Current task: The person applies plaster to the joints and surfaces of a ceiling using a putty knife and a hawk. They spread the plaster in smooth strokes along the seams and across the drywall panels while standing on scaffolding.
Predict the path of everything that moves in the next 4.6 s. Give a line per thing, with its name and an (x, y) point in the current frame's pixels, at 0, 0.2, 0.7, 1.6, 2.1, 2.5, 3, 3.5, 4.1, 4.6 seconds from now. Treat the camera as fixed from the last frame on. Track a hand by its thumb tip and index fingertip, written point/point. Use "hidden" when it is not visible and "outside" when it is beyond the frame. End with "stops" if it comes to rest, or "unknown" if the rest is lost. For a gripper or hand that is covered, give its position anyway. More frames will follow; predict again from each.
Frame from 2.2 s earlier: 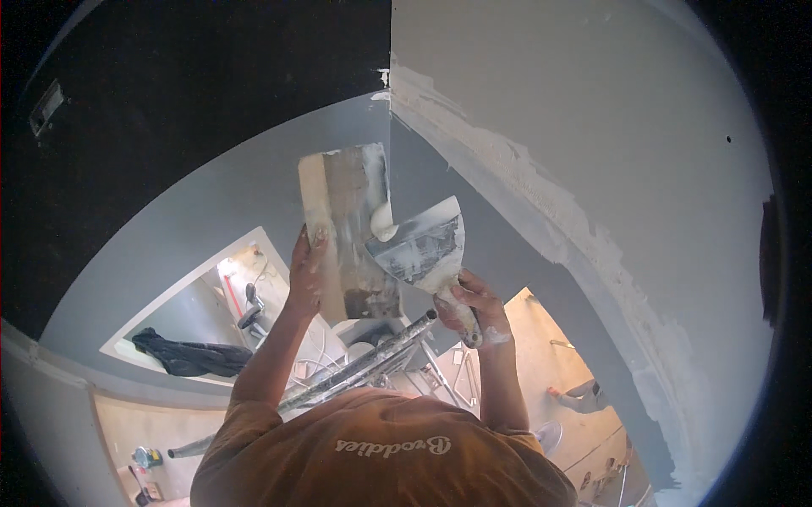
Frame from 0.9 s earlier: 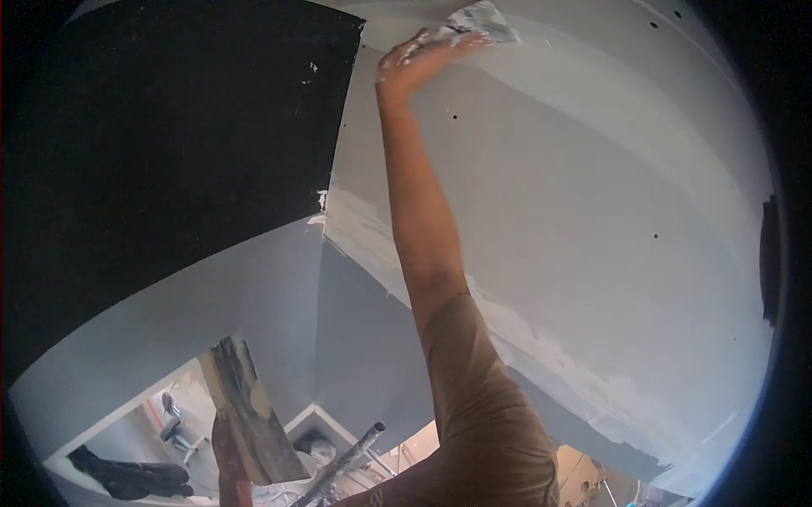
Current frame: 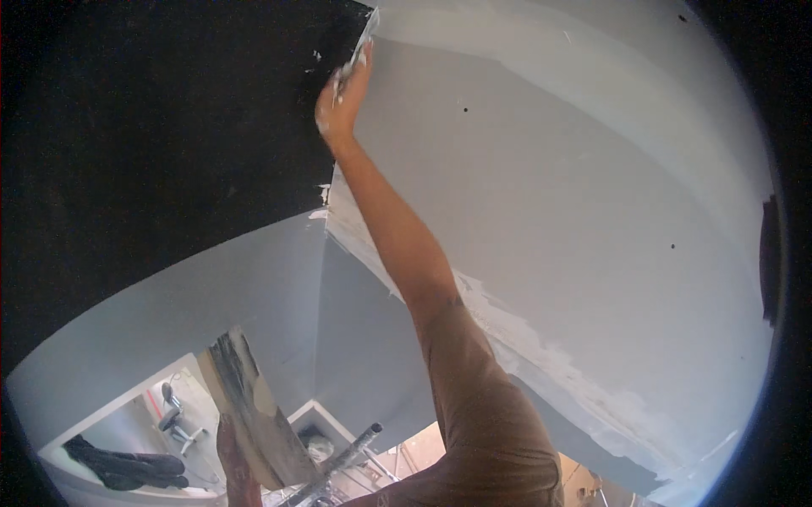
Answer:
wide steel plastering blade with wooden grip: (251, 412) (257, 402) (258, 416) (238, 399) (272, 307) (302, 305) (322, 358) (268, 334) (311, 383) (305, 393)
putty knife with plaster-covered handle: (359, 53) (453, 74) (444, 23) (378, 72) (361, 325) (381, 363) (371, 362) (393, 424) (366, 439) (372, 436)
left hand: (227, 415)/(240, 397) (223, 405)/(240, 384) (228, 417)/(241, 399) (210, 401)/(221, 384) (244, 308)/(251, 288) (284, 324)/(270, 296) (299, 353)/(312, 342) (239, 346)/(228, 321) (296, 397)/(280, 366) (282, 412)/(267, 375)
right hand: (342, 68)/(375, 42) (421, 72)/(468, 57) (411, 39)/(453, 22) (347, 107)/(364, 99) (390, 341)/(368, 326) (400, 386)/(387, 374) (413, 381)/(394, 355) (426, 431)/(409, 430) (395, 448)/(381, 446) (411, 439)/(393, 440)

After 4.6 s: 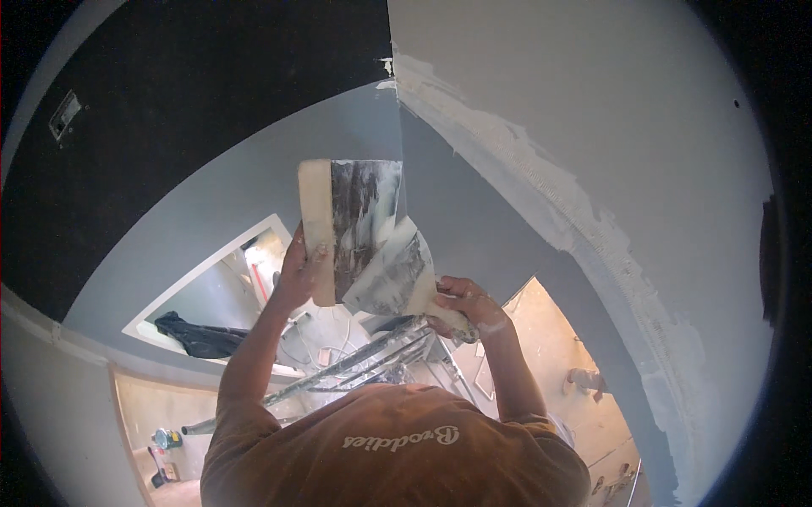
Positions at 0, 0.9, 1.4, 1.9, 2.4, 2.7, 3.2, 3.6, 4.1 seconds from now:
wide steel plastering blade with wooden grip: (349, 228) (223, 292) (224, 293) (225, 293) (238, 295) stops
putty knife with plaster-covered handle: (402, 279) outside outside outside outside outside outside outside outside
left hand: (322, 242)/(317, 210) (203, 290)/(221, 285) (201, 295)/(221, 286) (204, 289)/(227, 283) (217, 297)/(236, 284) (217, 298)/(238, 286) (219, 294)/(237, 285) (227, 293)/(246, 287) (231, 294)/(246, 288)
right hand: (439, 291)/(424, 291) outside outside outside outside outside outside unknown

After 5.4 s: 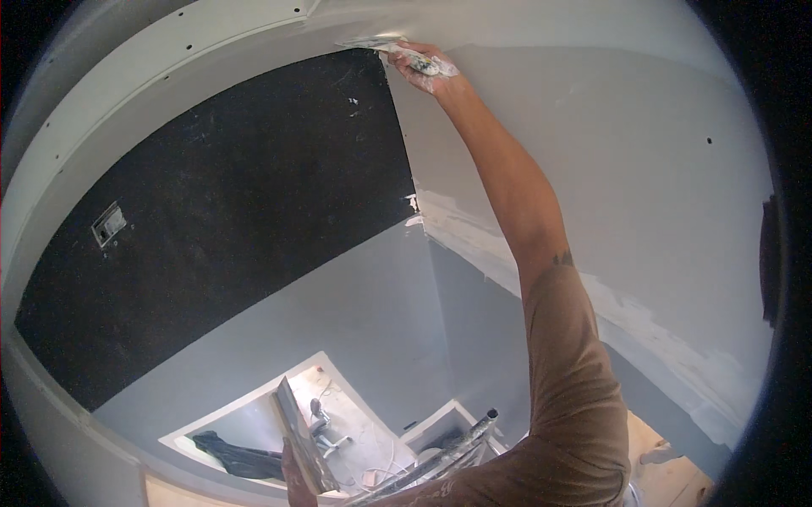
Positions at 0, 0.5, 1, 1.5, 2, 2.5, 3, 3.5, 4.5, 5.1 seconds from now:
wide steel plastering blade with wooden grip: (302, 437) (312, 442) (398, 418) (398, 385) (406, 392) (432, 413) (380, 374) (387, 354) (375, 411) (374, 387)
putty knife with plaster-covered handle: (391, 47) (433, 38) (410, 389) (522, 380) (470, 415) (448, 414) (502, 377) (448, 358) (366, 64) (394, 179)
left hand: (284, 440)/(301, 433) (296, 440)/(313, 434) (376, 408)/(393, 396) (375, 394)/(373, 378) (396, 411)/(378, 392) (414, 412)/(414, 397) (365, 382)/(359, 368) (374, 367)/(362, 352) (358, 417)/(350, 406) (360, 388)/(360, 377)
right hand: (401, 39)/(392, 39) (443, 27)/(427, 27) (464, 403)/(439, 378) (525, 408)/(520, 399) (488, 425)/(480, 419) (484, 422)/(469, 413) (511, 402)/(505, 389) (470, 373)/(458, 362) (389, 91)/(370, 60) (422, 203)/(405, 174)

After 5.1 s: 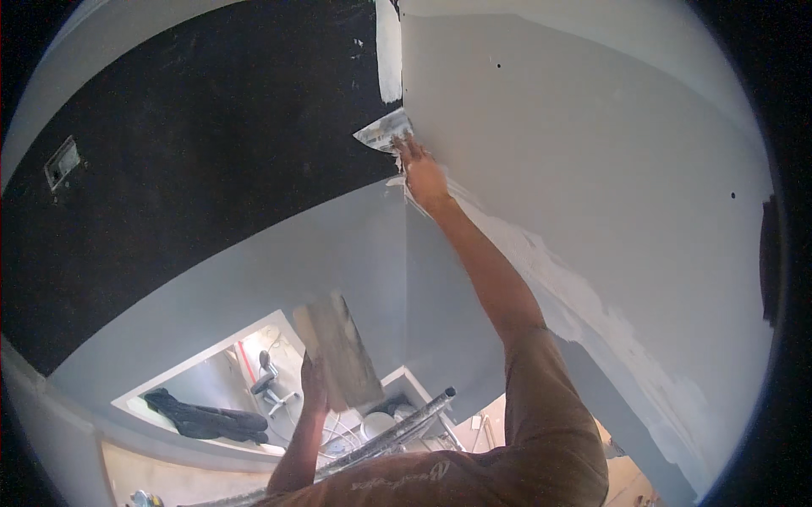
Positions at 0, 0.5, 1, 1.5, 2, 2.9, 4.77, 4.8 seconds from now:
wide steel plastering blade with wooden grip: (337, 352) (350, 313) (325, 297) (338, 335) (315, 372) (326, 372) (377, 336) (373, 337)
putty knife with plaster-covered handle: (390, 136) (386, 311) (416, 329) (437, 191) (386, 11) (390, 54) (436, 340) (446, 342)
left hand: (324, 352)/(324, 340) (327, 312)/(340, 302) (312, 309)/(300, 293) (323, 345)/(309, 326) (305, 376)/(297, 364) (312, 378)/(303, 364) (360, 343)/(370, 327) (356, 341)/(367, 325)
right hand: (414, 166)/(402, 133) (431, 330)/(403, 317) (436, 353)/(425, 339) (434, 207)/(432, 183) (392, 44)/(390, 8) (408, 85)/(399, 50) (463, 371)/(446, 360) (470, 368)/(455, 359)

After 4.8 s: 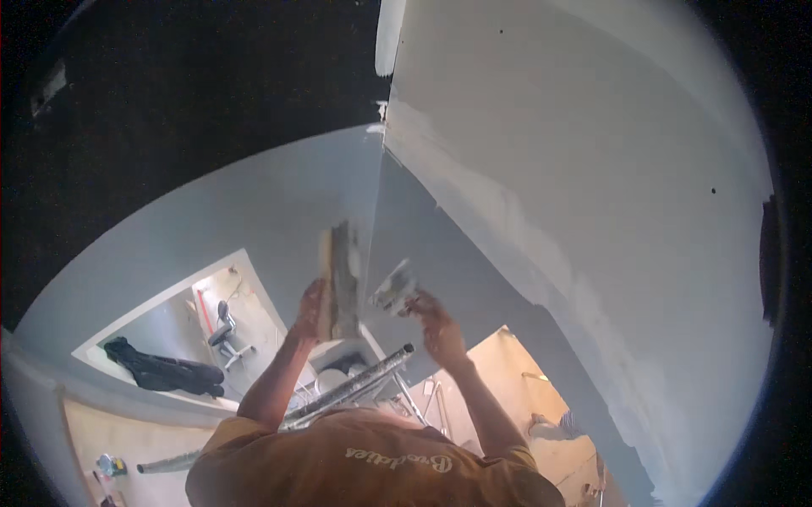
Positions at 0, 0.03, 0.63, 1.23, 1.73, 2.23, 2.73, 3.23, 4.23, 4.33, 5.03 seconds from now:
wide steel plastering blade with wooden grip: (339, 281) (335, 282) (322, 265) (294, 326) (287, 334) (307, 316) (406, 359) (477, 438) (475, 501) outside outside
putty knife with plaster-covered handle: (398, 290) (408, 294) (403, 280) (386, 34) (369, 109) (359, 180) (451, 420) (440, 489) outside outside outside
left hand: (321, 287)/(333, 271) (318, 285)/(330, 270) (312, 278)/(299, 257) (283, 329)/(275, 319) (276, 334)/(269, 326) (294, 312)/(296, 302) (395, 377)/(405, 360) (484, 425)/(483, 435) (485, 495)/(475, 496) (492, 505)/(481, 505) outside
right hand: (423, 324)/(407, 312) (431, 323)/(416, 312) (424, 300)/(409, 288) (391, 67)/(394, 33) (375, 136)/(375, 104) (372, 219)/(366, 190) (452, 449)/(455, 428) outside outside outside outside

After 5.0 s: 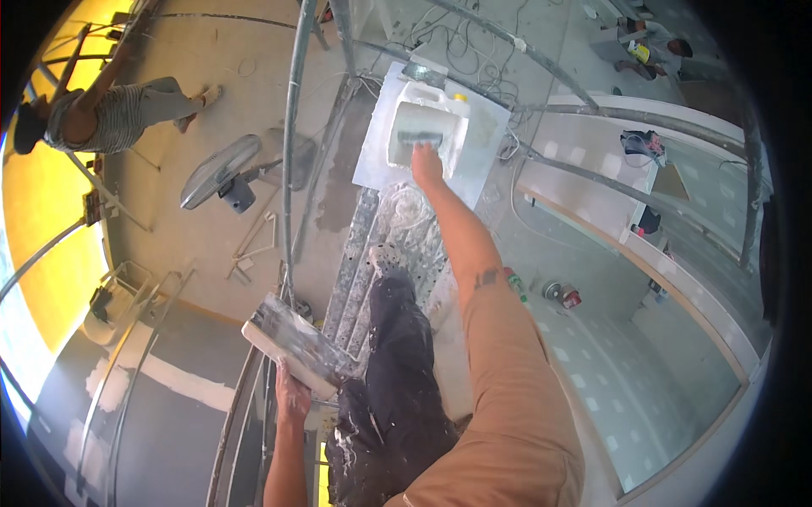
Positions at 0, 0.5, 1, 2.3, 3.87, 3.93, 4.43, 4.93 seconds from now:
wide steel plastering blade with wooden grip: (299, 346) (327, 238) (526, 111) outside outside outside outside outside
putty knife with plaster-covered handle: (420, 142) (458, 149) (681, 276) outside outside outside outside outside
left hand: (281, 357)/(290, 343) (316, 249)/(316, 233) (483, 90)/(499, 97) outside outside outside outside outside
right hand: (416, 150)/(418, 145) (462, 173)/(463, 158) (659, 325)/(696, 311) outside outside outside outside outside

